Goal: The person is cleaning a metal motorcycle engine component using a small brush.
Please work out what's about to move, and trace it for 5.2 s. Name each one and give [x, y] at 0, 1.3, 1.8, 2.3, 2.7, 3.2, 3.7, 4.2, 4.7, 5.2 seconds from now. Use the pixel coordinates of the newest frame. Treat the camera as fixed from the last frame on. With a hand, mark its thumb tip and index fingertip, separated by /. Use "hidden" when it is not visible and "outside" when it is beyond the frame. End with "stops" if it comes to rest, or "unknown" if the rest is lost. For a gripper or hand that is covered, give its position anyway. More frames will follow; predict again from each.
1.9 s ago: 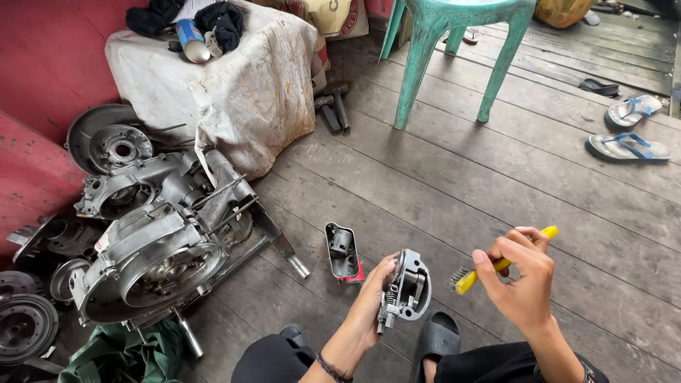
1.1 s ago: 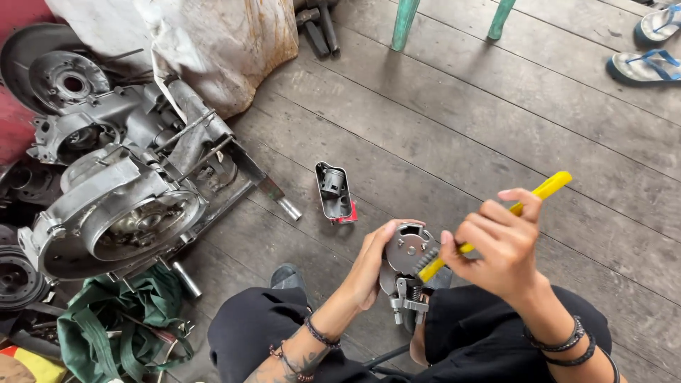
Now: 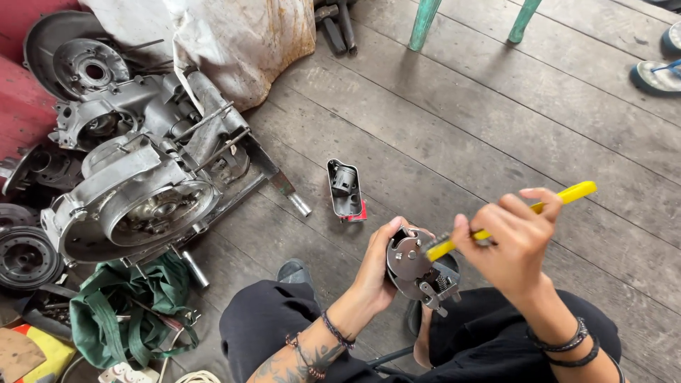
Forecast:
round metal engine component: [420, 268] [415, 259] [426, 279] [418, 299] [422, 298] [417, 305] [425, 294] [419, 287] [416, 291] [417, 273]
yellow-handled wire brush: [509, 221] [493, 224] [496, 230] [475, 246] [484, 234] [473, 248] [502, 242] [489, 239] [498, 239] [508, 235]
left hand: [397, 220]/[406, 240] [387, 217]/[399, 238] [424, 221]/[435, 251] [437, 240]/[435, 273] [436, 236]/[426, 269] [437, 242]/[437, 275] [431, 231]/[437, 269] [423, 225]/[430, 261] [421, 227]/[430, 267] [397, 214]/[416, 244]
right hand: [465, 208]/[478, 242] [446, 212]/[469, 244] [444, 232]/[469, 258] [434, 251]/[448, 280] [442, 234]/[453, 266] [435, 252]/[446, 279] [457, 239]/[467, 273] [447, 237]/[453, 271] [453, 238]/[460, 271] [467, 222]/[473, 258]

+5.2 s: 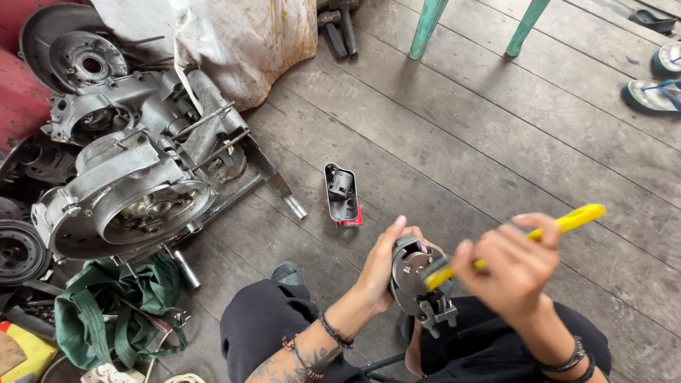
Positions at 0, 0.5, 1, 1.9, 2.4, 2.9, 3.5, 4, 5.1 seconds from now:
round metal engine component: [418, 281] [418, 274] [419, 273] [411, 266] [420, 274] [422, 278] [424, 278] [412, 257] [397, 241]
yellow-handled wire brush: [513, 247] [508, 250] [502, 251] [504, 247] [498, 250] [511, 251] [504, 249] [503, 232] [460, 244]
left hand: [400, 220]/[419, 251] [392, 217]/[415, 247] [390, 220]/[416, 249] [373, 208]/[401, 236] [395, 218]/[424, 252] [397, 219]/[423, 254] [402, 220]/[429, 256] [383, 210]/[414, 227] [365, 206]/[410, 198]
right hand: [472, 232]/[477, 269] [471, 234]/[474, 272] [471, 229]/[480, 259] [471, 225]/[481, 258] [466, 228]/[476, 261] [477, 231]/[482, 262] [464, 232]/[471, 264] [482, 221]/[478, 235] [450, 247]/[454, 233]

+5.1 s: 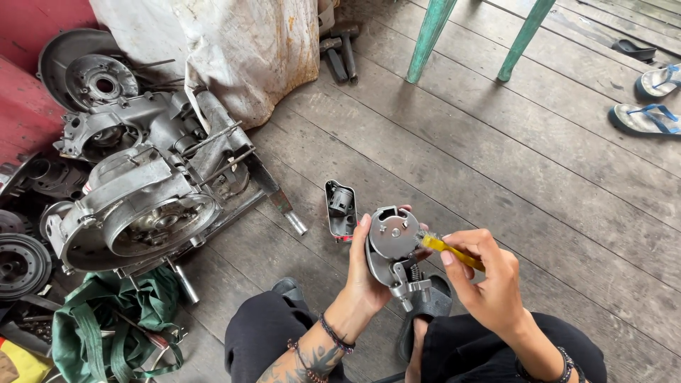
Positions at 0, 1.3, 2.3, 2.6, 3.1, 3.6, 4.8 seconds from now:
round metal engine component: [395, 251] [393, 257] [389, 250] [390, 251] [392, 253] [388, 250] outside
yellow-handled wire brush: [455, 253] [458, 262] [434, 258] [433, 267] [441, 254] [435, 254] outside
left hand: [364, 217]/[407, 210] [385, 221]/[410, 223] [390, 239]/[398, 216] [393, 242]/[404, 220] [393, 237]/[408, 222] [373, 227]/[397, 217] outside/[385, 337]
right hand: [446, 256]/[450, 243] [429, 263]/[427, 252] [429, 261]/[428, 258] [426, 270]/[430, 269] [433, 256]/[431, 256] [428, 256]/[425, 252] outside

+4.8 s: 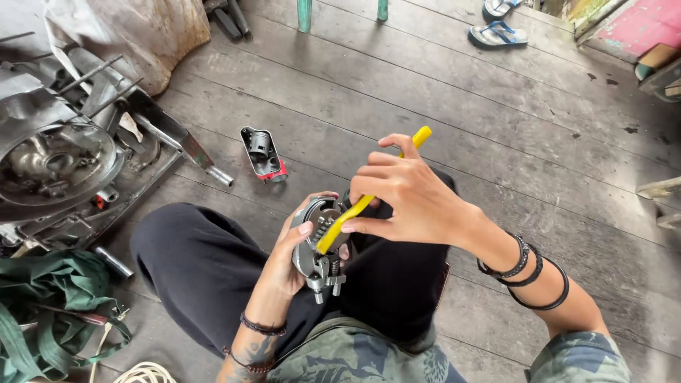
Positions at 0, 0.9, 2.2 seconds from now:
round metal engine component: [320, 243] [358, 273] [329, 280]
yellow-handled wire brush: [371, 191] [383, 214] [429, 248]
left hand: [308, 223]/[334, 196] [347, 247]/[357, 234] [290, 286]/[330, 241]
right hand: [342, 226]/[359, 204] [361, 228]/[372, 243] [439, 249]/[432, 245]

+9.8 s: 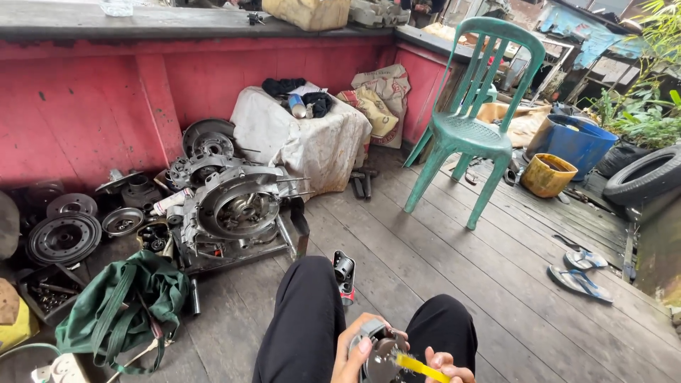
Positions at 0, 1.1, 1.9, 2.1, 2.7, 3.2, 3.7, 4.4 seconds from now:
round metal engine component: [380, 354] [379, 371] [382, 372] [380, 369] [377, 371] outside [383, 379] [388, 379]
yellow-handled wire brush: [428, 371] [456, 349] [470, 343] [455, 360] [472, 356] [479, 354] [484, 318] [452, 328]
left hand: [369, 342]/[389, 329] [372, 344]/[394, 357] [376, 339]/[398, 355] [371, 331]/[393, 352] [371, 334]/[392, 353] [388, 352]/[403, 372] [379, 343]/[391, 363] [382, 338]/[402, 355]
right hand: [445, 369]/[447, 370] [437, 362]/[429, 364] [458, 350]/[453, 349] [450, 361]/[445, 359] [463, 360]/[461, 357] [464, 367]/[466, 370] [459, 334]/[459, 336] [433, 341]/[435, 344]

